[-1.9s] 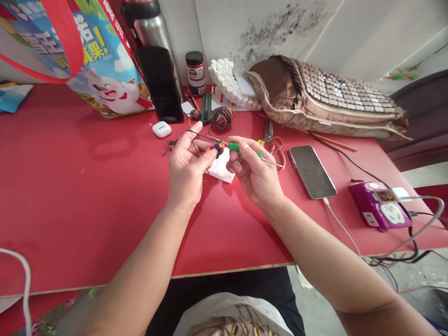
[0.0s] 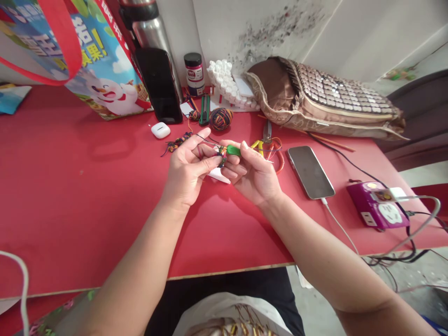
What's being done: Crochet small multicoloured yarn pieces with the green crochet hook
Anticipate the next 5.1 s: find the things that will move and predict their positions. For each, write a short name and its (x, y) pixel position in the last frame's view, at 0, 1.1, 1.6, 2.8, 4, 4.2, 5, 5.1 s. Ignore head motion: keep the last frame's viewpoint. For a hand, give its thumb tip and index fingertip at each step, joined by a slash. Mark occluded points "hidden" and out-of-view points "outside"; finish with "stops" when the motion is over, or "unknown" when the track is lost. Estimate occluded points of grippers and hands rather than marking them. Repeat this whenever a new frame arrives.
green crochet hook: (237, 151) (260, 153) (260, 154) (251, 156) (240, 172) (246, 172) (259, 162) (262, 158)
small multicoloured crochet piece: (221, 157) (227, 166) (226, 164) (225, 160) (216, 160) (215, 158) (217, 164) (219, 166)
left hand: (226, 157)/(211, 131) (229, 166)/(220, 128) (226, 164)/(215, 127) (225, 159)/(212, 125) (223, 154)/(210, 124) (222, 153)/(208, 124) (222, 162)/(219, 124) (224, 166)/(224, 128)
right hand: (235, 135)/(224, 145) (259, 117)/(247, 157) (259, 121)/(244, 155) (257, 123)/(237, 156) (221, 167)/(210, 156) (225, 164)/(214, 160) (237, 153)/(231, 165) (241, 149)/(236, 161)

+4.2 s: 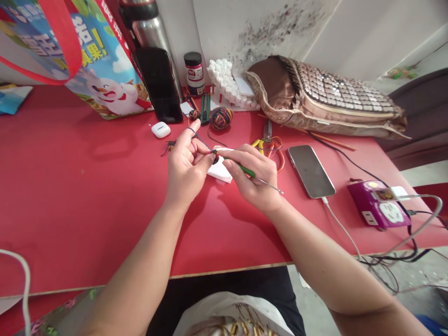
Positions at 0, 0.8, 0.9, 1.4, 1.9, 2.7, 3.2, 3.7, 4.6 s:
green crochet hook: (246, 171) (259, 161) (262, 157) (260, 153) (246, 149) (242, 150) (242, 157) (240, 151) (240, 155)
small multicoloured crochet piece: (215, 157) (217, 163) (219, 165) (224, 168) (225, 154) (223, 154) (222, 160) (222, 157) (220, 157)
left hand: (222, 151)/(208, 123) (222, 161)/(219, 123) (224, 165)/(224, 126) (230, 166)/(228, 126) (229, 152)/(216, 122) (228, 156)/(213, 123) (231, 155)/(212, 121) (227, 148)/(212, 123) (224, 150)/(215, 134)
right hand: (225, 163)/(214, 158) (237, 151)/(231, 164) (241, 148)/(236, 160) (250, 139)/(243, 158) (242, 131)/(232, 144) (242, 129)/(230, 144) (244, 139)/(223, 155) (244, 126)/(225, 147) (241, 143)/(220, 143)

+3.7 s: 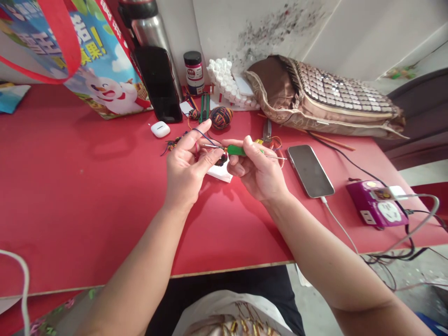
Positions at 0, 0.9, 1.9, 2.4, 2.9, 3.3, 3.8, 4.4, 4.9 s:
green crochet hook: (240, 151) (240, 155) (252, 151) (257, 151) (259, 150) (255, 152) (244, 150) stops
small multicoloured crochet piece: (222, 157) (220, 157) (215, 155) (214, 157) (213, 161) (218, 164) (227, 154) (218, 149) (221, 153)
left hand: (227, 148)/(212, 123) (224, 150)/(215, 134) (221, 150)/(211, 125) (222, 154)/(210, 122) (220, 155)/(216, 127) (227, 160)/(223, 130) (231, 153)/(218, 127) (228, 152)/(212, 122) (228, 154)/(212, 126)
right hand: (244, 126)/(225, 147) (241, 143)/(220, 143) (258, 129)/(233, 144) (264, 124)/(236, 143) (267, 118)/(238, 148) (271, 111)/(237, 152) (255, 121)/(227, 142) (244, 138)/(228, 139) (242, 137)/(224, 144)

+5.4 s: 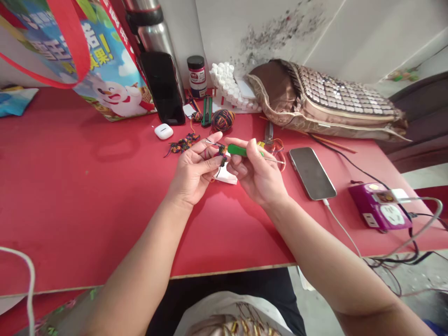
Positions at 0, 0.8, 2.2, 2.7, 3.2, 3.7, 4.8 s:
green crochet hook: (241, 151) (263, 153) (263, 155) (255, 164) (242, 178) (245, 173) (262, 156)
small multicoloured crochet piece: (223, 155) (230, 169) (228, 167) (227, 166) (218, 161) (214, 156) (227, 174)
left hand: (229, 159)/(221, 136) (235, 173)/(231, 146) (237, 168)/(227, 144) (242, 164)/(225, 145) (223, 155)/(217, 143) (221, 155)/(214, 129) (231, 170)/(241, 138)
right hand: (250, 134)/(225, 145) (274, 115)/(249, 157) (265, 124)/(246, 154) (254, 139)/(234, 165) (221, 174)/(210, 156) (225, 167)/(216, 159) (257, 134)/(250, 160)

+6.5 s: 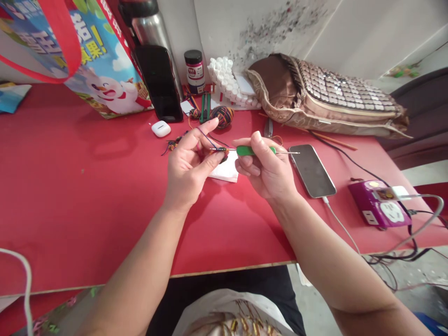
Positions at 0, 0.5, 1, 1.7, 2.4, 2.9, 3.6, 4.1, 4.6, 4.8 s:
green crochet hook: (251, 150) (246, 158) (244, 150) (245, 150) (244, 150) (243, 152) (241, 153) (246, 151) (251, 151) (253, 151)
left hand: (230, 151)/(219, 123) (225, 156)/(216, 122) (229, 153)/(220, 128) (227, 153)/(217, 123) (229, 151)/(213, 121) (232, 153)/(216, 126) (223, 150)/(210, 125) (222, 152)/(208, 120) (219, 152)/(208, 119) (218, 153)/(207, 119)
right hand: (257, 120)/(237, 150) (246, 146)/(235, 157) (244, 131)/(233, 142) (248, 135)/(232, 144) (247, 134)/(230, 146) (243, 139)/(227, 147) (241, 143)/(228, 142) (245, 138)/(232, 144) (249, 136)/(235, 145) (251, 135)/(236, 145)

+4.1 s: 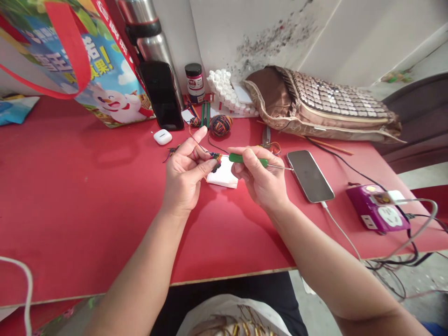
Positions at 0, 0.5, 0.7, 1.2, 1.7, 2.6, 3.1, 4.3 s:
green crochet hook: (245, 160) (249, 159) (251, 159) (255, 160) (258, 162) (246, 156) (242, 161) (244, 155)
small multicoloured crochet piece: (216, 161) (215, 162) (214, 163) (212, 165) (209, 173) (221, 158) (219, 163) (219, 157)
left hand: (222, 160)/(208, 130) (219, 161)/(208, 129) (218, 161)/(207, 129) (217, 164)/(209, 129) (212, 171)/(218, 137) (228, 163)/(213, 131) (223, 156)/(208, 131) (223, 156)/(207, 130)
right hand: (244, 148)/(231, 152) (247, 145)/(234, 153) (248, 144)/(235, 154) (251, 146)/(239, 154) (252, 148)/(244, 159) (245, 135)/(236, 149) (243, 142)/(229, 157) (246, 141)/(231, 152)

